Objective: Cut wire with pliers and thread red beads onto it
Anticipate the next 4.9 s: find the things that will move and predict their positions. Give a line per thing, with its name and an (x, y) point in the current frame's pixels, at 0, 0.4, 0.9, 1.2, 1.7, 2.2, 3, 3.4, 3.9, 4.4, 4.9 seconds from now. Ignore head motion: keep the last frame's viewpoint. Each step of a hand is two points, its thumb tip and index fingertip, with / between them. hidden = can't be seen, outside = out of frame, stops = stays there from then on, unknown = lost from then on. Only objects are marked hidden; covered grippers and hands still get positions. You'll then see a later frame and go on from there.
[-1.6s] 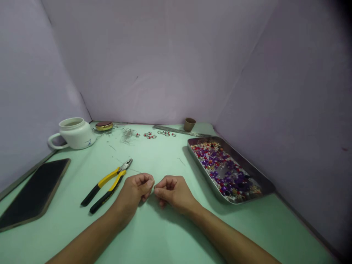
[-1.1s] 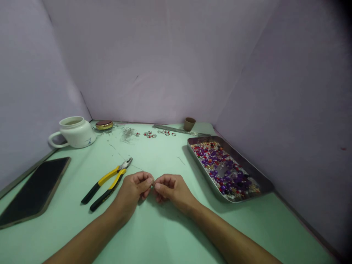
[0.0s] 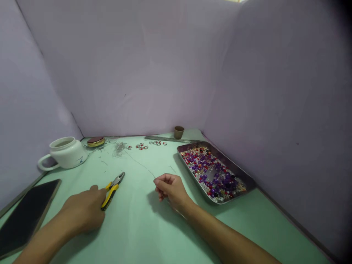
yellow and black pliers: (109, 195) (125, 188) (139, 196) (141, 197) (141, 199) (139, 195) (142, 197) (142, 197) (142, 197) (141, 200) (130, 196)
thin wire with red beads: (155, 180) (162, 170) (160, 174) (158, 175) (159, 177) (157, 176) (160, 176) (159, 176) (160, 177) (160, 179) (163, 171)
left hand: (101, 209)/(103, 207) (122, 205)/(127, 201) (129, 223)/(147, 200) (128, 224)/(143, 207) (131, 219)/(139, 211) (128, 216)/(139, 207) (133, 221)/(145, 210) (133, 222)/(145, 209) (132, 223)/(145, 210) (128, 226)/(139, 217) (118, 214)/(128, 207)
right hand: (154, 181)/(157, 184) (162, 172)/(163, 175) (160, 177)/(160, 180) (159, 178)/(159, 181) (159, 179)/(161, 183) (157, 176)/(158, 180) (160, 176)/(162, 180) (161, 179)/(161, 179) (162, 178)/(161, 180) (162, 181)/(161, 183) (164, 173)/(164, 175)

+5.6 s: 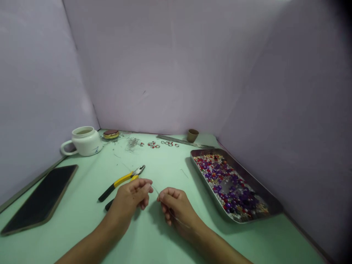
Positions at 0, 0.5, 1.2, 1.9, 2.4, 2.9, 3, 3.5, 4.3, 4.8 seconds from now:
thin wire with red beads: (158, 196) (153, 198) (156, 201) (155, 202) (155, 220) (161, 197) (161, 196) (154, 208) (159, 212) (157, 202)
left hand: (151, 183)/(153, 186) (151, 185)/(149, 196) (155, 201)/(155, 205) (154, 202)/(155, 205) (152, 217)/(159, 228) (158, 201)/(160, 205) (155, 194)/(156, 194) (154, 208)/(150, 220) (149, 212)/(152, 221) (146, 200)/(155, 196)
right hand: (158, 196)/(159, 199) (152, 199)/(152, 203) (160, 207)/(156, 208) (158, 204)/(157, 209) (162, 224)/(165, 224) (167, 198)/(163, 200) (166, 202)/(162, 203) (161, 212)/(157, 214) (163, 214)/(161, 217) (159, 204)/(158, 206)

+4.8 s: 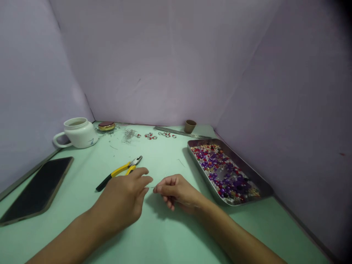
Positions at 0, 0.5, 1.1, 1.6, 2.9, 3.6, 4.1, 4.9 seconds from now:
thin wire with red beads: (154, 189) (154, 198) (150, 190) (141, 184) (134, 192) stops
left hand: (143, 188)/(152, 184) (134, 199)/(142, 204) (140, 181)/(138, 189) (144, 176)/(141, 176) (135, 167)/(133, 168) (136, 171)/(136, 170) (136, 173)/(136, 171) (133, 173)/(136, 171)
right hand: (156, 191)/(155, 193) (153, 203)/(156, 203) (155, 200)/(154, 201) (144, 207)/(140, 207) (139, 213)/(138, 221) (137, 219)/(142, 229) (139, 213)/(135, 224) (136, 224)/(140, 236)

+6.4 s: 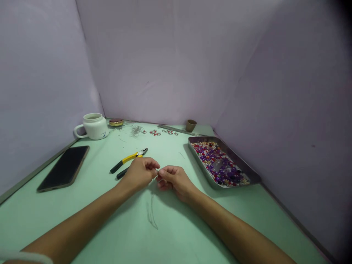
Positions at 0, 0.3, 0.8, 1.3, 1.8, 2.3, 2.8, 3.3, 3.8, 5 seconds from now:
thin wire with red beads: (154, 187) (154, 186) (157, 182) (158, 175) (156, 176) (157, 176) (155, 179) (162, 167) (160, 173) (160, 171)
left hand: (157, 174)/(160, 172) (160, 170)/(160, 166) (161, 171)/(158, 174) (155, 175)/(156, 175) (155, 176)/(152, 180) (151, 175)/(150, 180) (150, 171)/(149, 177) (160, 165)/(159, 166) (161, 171)/(161, 174) (161, 168)/(160, 171)
right hand: (159, 170)/(159, 175) (161, 167)/(161, 172) (161, 166)/(162, 172) (158, 173)/(161, 174) (158, 176)/(158, 179) (163, 179)/(158, 182) (158, 178)/(157, 182) (164, 164)/(162, 171) (159, 170)/(162, 177) (160, 170)/(162, 176)

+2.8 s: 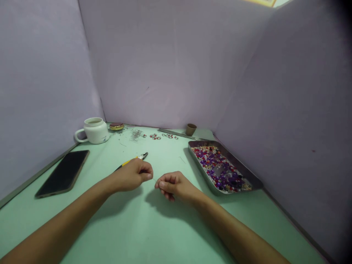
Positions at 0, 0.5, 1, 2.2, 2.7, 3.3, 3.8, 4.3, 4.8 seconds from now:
thin wire with red beads: (155, 185) (162, 172) (160, 178) stops
left hand: (150, 177)/(148, 183) (160, 171)/(159, 172) (161, 176)/(161, 179) (161, 173)/(160, 177) (161, 176)/(161, 179) (161, 175)/(160, 177) (160, 178)/(160, 180) (159, 177)/(161, 179) (162, 173)/(160, 177)
right hand: (158, 184)/(156, 188) (164, 170)/(162, 176) (159, 176)/(162, 183) (160, 176)/(162, 182) (161, 177)/(163, 181) (163, 177)/(162, 180) (161, 180)/(161, 183) (162, 180)/(162, 183) (162, 177)/(160, 180)

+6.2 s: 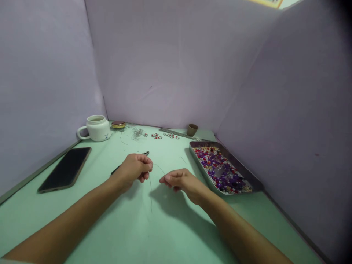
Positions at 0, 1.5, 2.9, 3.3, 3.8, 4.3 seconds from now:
thin wire with red beads: (154, 166) (154, 171) (154, 174) (160, 180) (170, 192) (164, 187)
left hand: (154, 167)/(151, 168) (150, 162)/(147, 163) (149, 157)/(144, 155) (161, 173)/(157, 170) (161, 173)/(163, 170) (165, 182)/(167, 182)
right hand: (164, 177)/(161, 182) (158, 183)/(153, 195) (156, 193)/(158, 202) (168, 174)/(158, 178) (164, 180)/(162, 186) (163, 183)/(162, 190)

